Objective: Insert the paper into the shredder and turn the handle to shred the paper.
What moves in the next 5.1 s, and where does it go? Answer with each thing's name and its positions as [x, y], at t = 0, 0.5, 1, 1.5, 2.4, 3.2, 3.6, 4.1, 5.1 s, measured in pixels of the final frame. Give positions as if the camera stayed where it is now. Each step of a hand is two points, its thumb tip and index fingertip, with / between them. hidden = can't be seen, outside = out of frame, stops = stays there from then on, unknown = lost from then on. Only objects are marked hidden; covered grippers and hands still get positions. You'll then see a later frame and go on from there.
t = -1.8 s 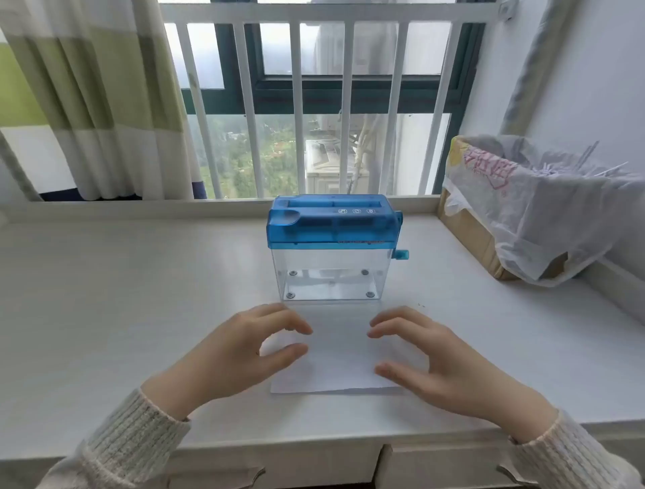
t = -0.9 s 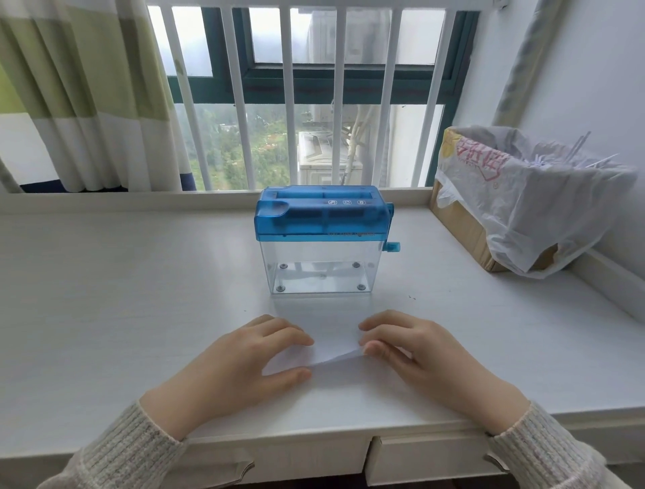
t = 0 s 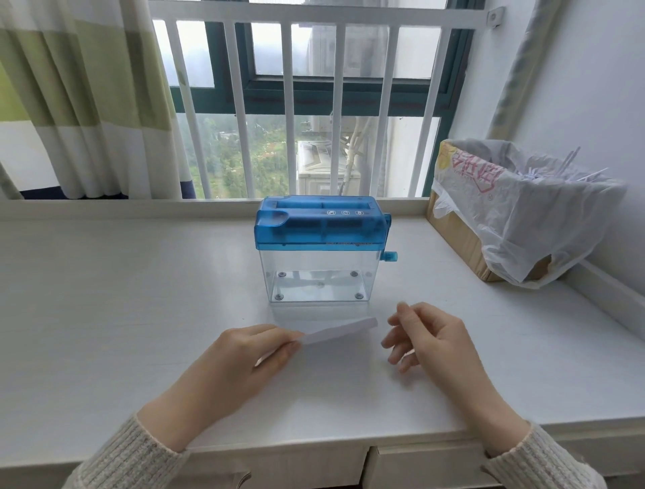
white sheet of paper: [324, 329] [330, 334] [330, 326] [329, 281] [326, 286] [337, 276] [347, 278] [349, 280] [348, 239]
left hand: [296, 340]/[307, 337] [299, 345]/[313, 337] [303, 350]/[295, 289] [300, 293]/[310, 274] [297, 273]/[310, 271] [289, 248]/[299, 254] [285, 211]/[288, 192] [307, 230]/[296, 189] [310, 233]/[302, 201]
right hand: [397, 305]/[390, 326] [370, 324]/[352, 332] [373, 331]/[363, 329] [374, 299]/[359, 286] [365, 278]/[359, 277] [370, 271]/[361, 272] [379, 272]/[370, 274] [382, 274]/[370, 274] [381, 234]/[374, 236]

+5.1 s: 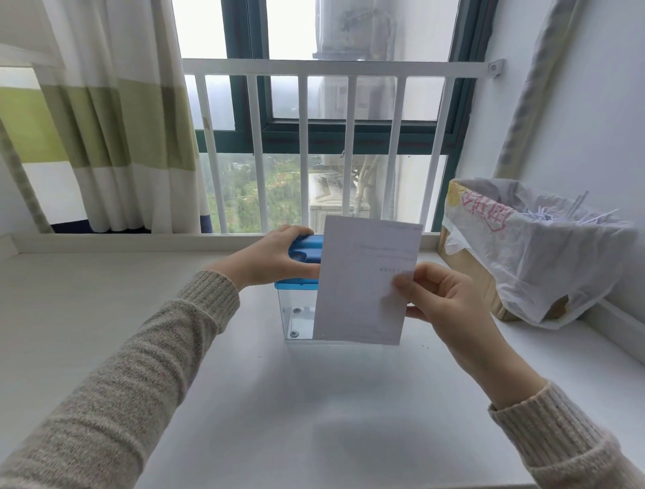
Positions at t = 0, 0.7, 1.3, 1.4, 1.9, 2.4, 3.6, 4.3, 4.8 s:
white sheet of paper: [365, 281] [357, 195] [344, 192] [344, 195] [340, 201] stops
left hand: [327, 272]/[318, 240] [330, 273]/[316, 237] [330, 271]/[321, 242] [331, 271]/[324, 240] [329, 270]/[322, 238] [331, 265]/[326, 238] [320, 228]/[324, 228] stops
right hand: [397, 276]/[390, 278] [386, 191]/[382, 198] [370, 187]/[370, 193] [370, 189]/[370, 195] [367, 197]/[365, 201] [366, 197]/[365, 200] [370, 200]/[370, 203] [405, 270]/[397, 281] [400, 272]/[396, 291]

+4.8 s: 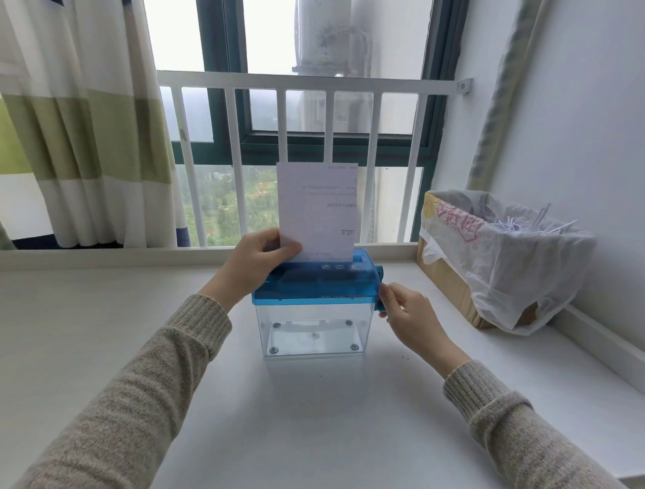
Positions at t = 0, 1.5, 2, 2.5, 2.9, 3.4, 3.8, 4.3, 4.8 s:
left hand: [297, 241]/[303, 240] [298, 243]/[304, 242] [299, 246]/[305, 241] [302, 247]/[307, 239] [314, 275]/[308, 243] [315, 278]/[311, 248] stops
right hand: [379, 284]/[375, 303] [382, 281]/[376, 309] [383, 277]/[377, 309] [383, 271]/[380, 303] [382, 271]/[378, 301] [379, 322]/[387, 293] [390, 309]/[391, 287] [395, 308]/[392, 285] [397, 301]/[390, 281]

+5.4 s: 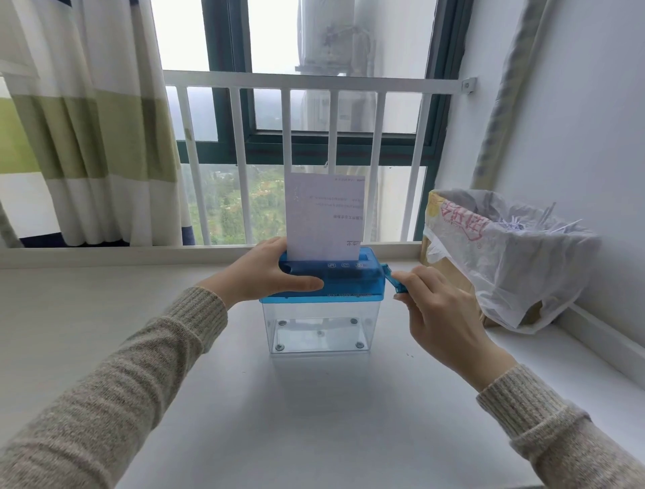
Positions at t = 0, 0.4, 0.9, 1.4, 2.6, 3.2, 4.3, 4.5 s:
blue shredder crank handle: [395, 282] [394, 274] [393, 271] [393, 264] [388, 249] [389, 247] [385, 243] [384, 243]
right hand: [402, 287]/[397, 278] [401, 278]/[396, 273] [401, 271]/[395, 270] [401, 258]/[398, 262] [386, 226]/[394, 246] [395, 228]/[387, 238] stops

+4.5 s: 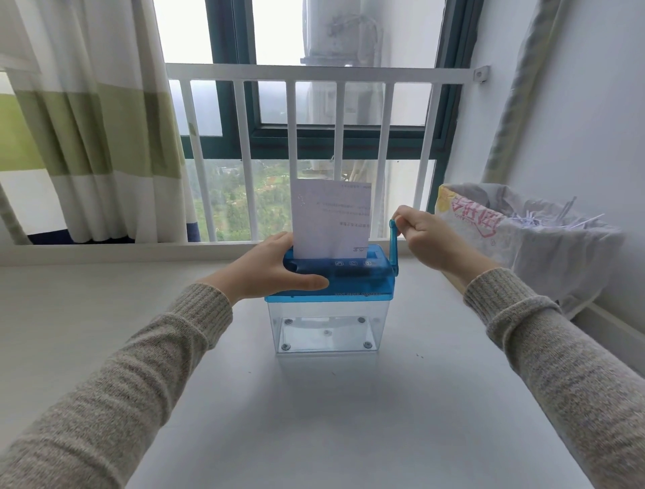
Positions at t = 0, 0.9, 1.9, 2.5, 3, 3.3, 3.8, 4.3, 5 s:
blue shredder crank handle: [393, 240] [389, 246] [392, 263] [395, 272] [393, 284] [393, 293] [394, 299] [398, 304] [400, 304]
right hand: [402, 220]/[399, 235] [393, 227]/[389, 241] [390, 252]/[386, 265] [389, 274]/[379, 284] [393, 289]/[385, 305] [396, 298]/[394, 317] [399, 305]/[402, 325] [400, 325]/[401, 316] [408, 318]/[411, 307]

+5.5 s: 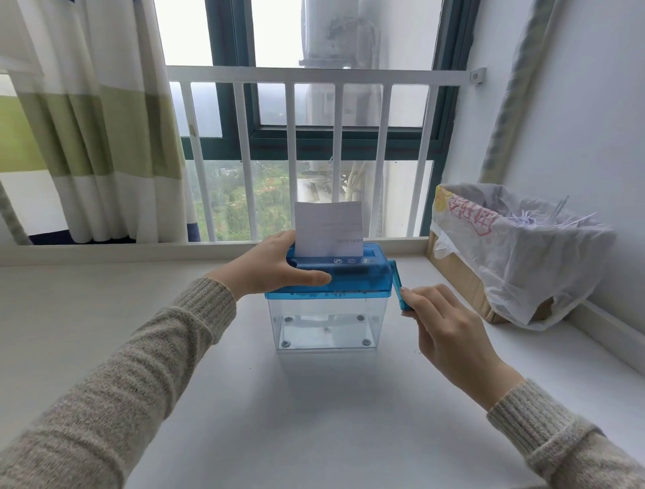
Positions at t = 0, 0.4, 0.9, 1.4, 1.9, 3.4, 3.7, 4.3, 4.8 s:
blue shredder crank handle: [399, 291] [401, 285] [401, 274] [401, 258] [399, 254] [393, 241] [393, 241] [390, 246] [389, 246]
right hand: [415, 309]/[405, 292] [417, 296]/[407, 285] [418, 276]/[411, 273] [416, 250]/[406, 250] [415, 239]/[402, 241] [404, 222]/[397, 234] [399, 220]/[389, 234] [387, 223]/[381, 239] [393, 224]/[385, 238]

